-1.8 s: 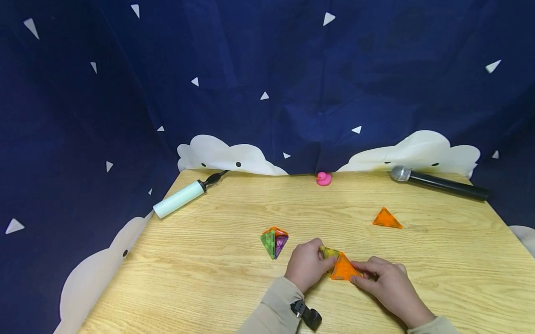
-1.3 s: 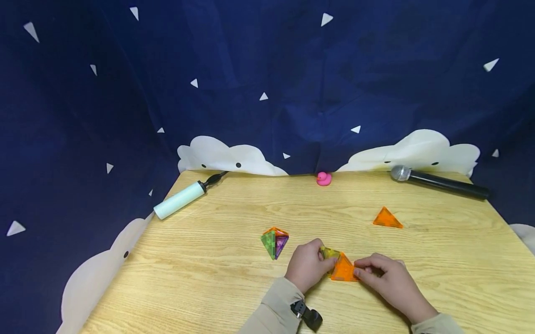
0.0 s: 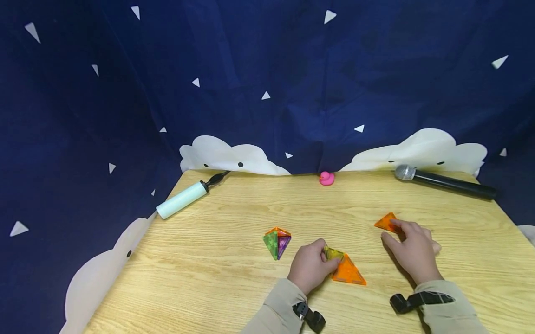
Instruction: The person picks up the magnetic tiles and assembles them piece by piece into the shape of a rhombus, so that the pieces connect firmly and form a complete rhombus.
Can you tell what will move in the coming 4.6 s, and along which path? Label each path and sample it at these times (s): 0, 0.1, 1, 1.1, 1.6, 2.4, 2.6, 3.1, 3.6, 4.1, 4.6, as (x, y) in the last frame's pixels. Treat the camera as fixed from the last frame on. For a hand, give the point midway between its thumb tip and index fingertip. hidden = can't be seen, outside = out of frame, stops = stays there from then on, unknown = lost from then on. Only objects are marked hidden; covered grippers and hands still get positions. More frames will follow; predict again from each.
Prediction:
orange triangular magnetic tile: (388, 224) (389, 228) (389, 233) (389, 233) (393, 237) (387, 245) (384, 247) (379, 252) (374, 257) (369, 259) (368, 260)
right hand: (389, 226) (389, 226) (389, 227) (388, 228) (386, 233) (385, 234) (379, 239) (374, 245) (368, 250) (363, 252) (361, 254)

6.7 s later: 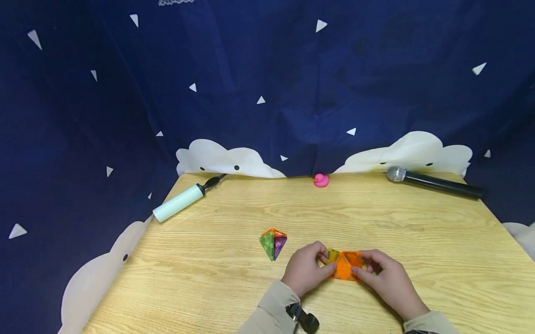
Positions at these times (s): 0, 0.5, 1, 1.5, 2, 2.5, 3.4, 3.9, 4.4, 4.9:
orange triangular magnetic tile: (354, 260) (351, 261) (349, 261) (349, 263) (350, 272) stops
yellow triangular magnetic tile: (334, 256) (335, 259) (337, 260) (336, 261) (339, 260) (340, 260) (339, 260) (339, 260) (339, 259) (346, 260)
left hand: (334, 262) (337, 265) (338, 266) (336, 264) (336, 260) (335, 257) (287, 225) (284, 228) (288, 236) (287, 249)
right hand: (356, 262) (354, 266) (352, 266) (351, 264) (346, 268) (345, 271) stops

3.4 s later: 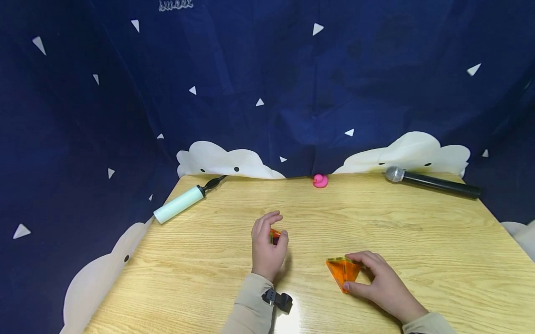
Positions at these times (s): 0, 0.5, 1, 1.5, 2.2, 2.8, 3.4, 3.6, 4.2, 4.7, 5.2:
orange triangular magnetic tile: (351, 271) (351, 271) (352, 271) (350, 275) (324, 263) stops
yellow triangular magnetic tile: (338, 260) (338, 259) (338, 259) (345, 260) (329, 254) stops
green, purple and orange magnetic tile pyramid: (275, 238) (273, 237) (276, 241) (277, 251) (280, 254) (296, 258) (296, 257) (296, 257) (297, 257) (298, 259) (301, 259)
left hand: (286, 225) (284, 228) (288, 236) (286, 249) (278, 259) (278, 260) (284, 259) (285, 258) (285, 258) (286, 259) (289, 261)

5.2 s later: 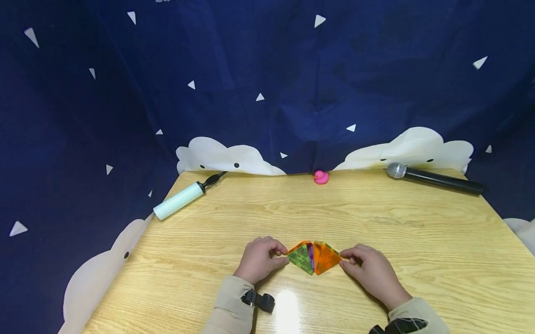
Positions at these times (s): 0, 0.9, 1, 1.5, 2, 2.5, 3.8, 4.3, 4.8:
left hand: (290, 258) (292, 254) (292, 254) (293, 252) (294, 251) (294, 248) (302, 258) (306, 260) (309, 255)

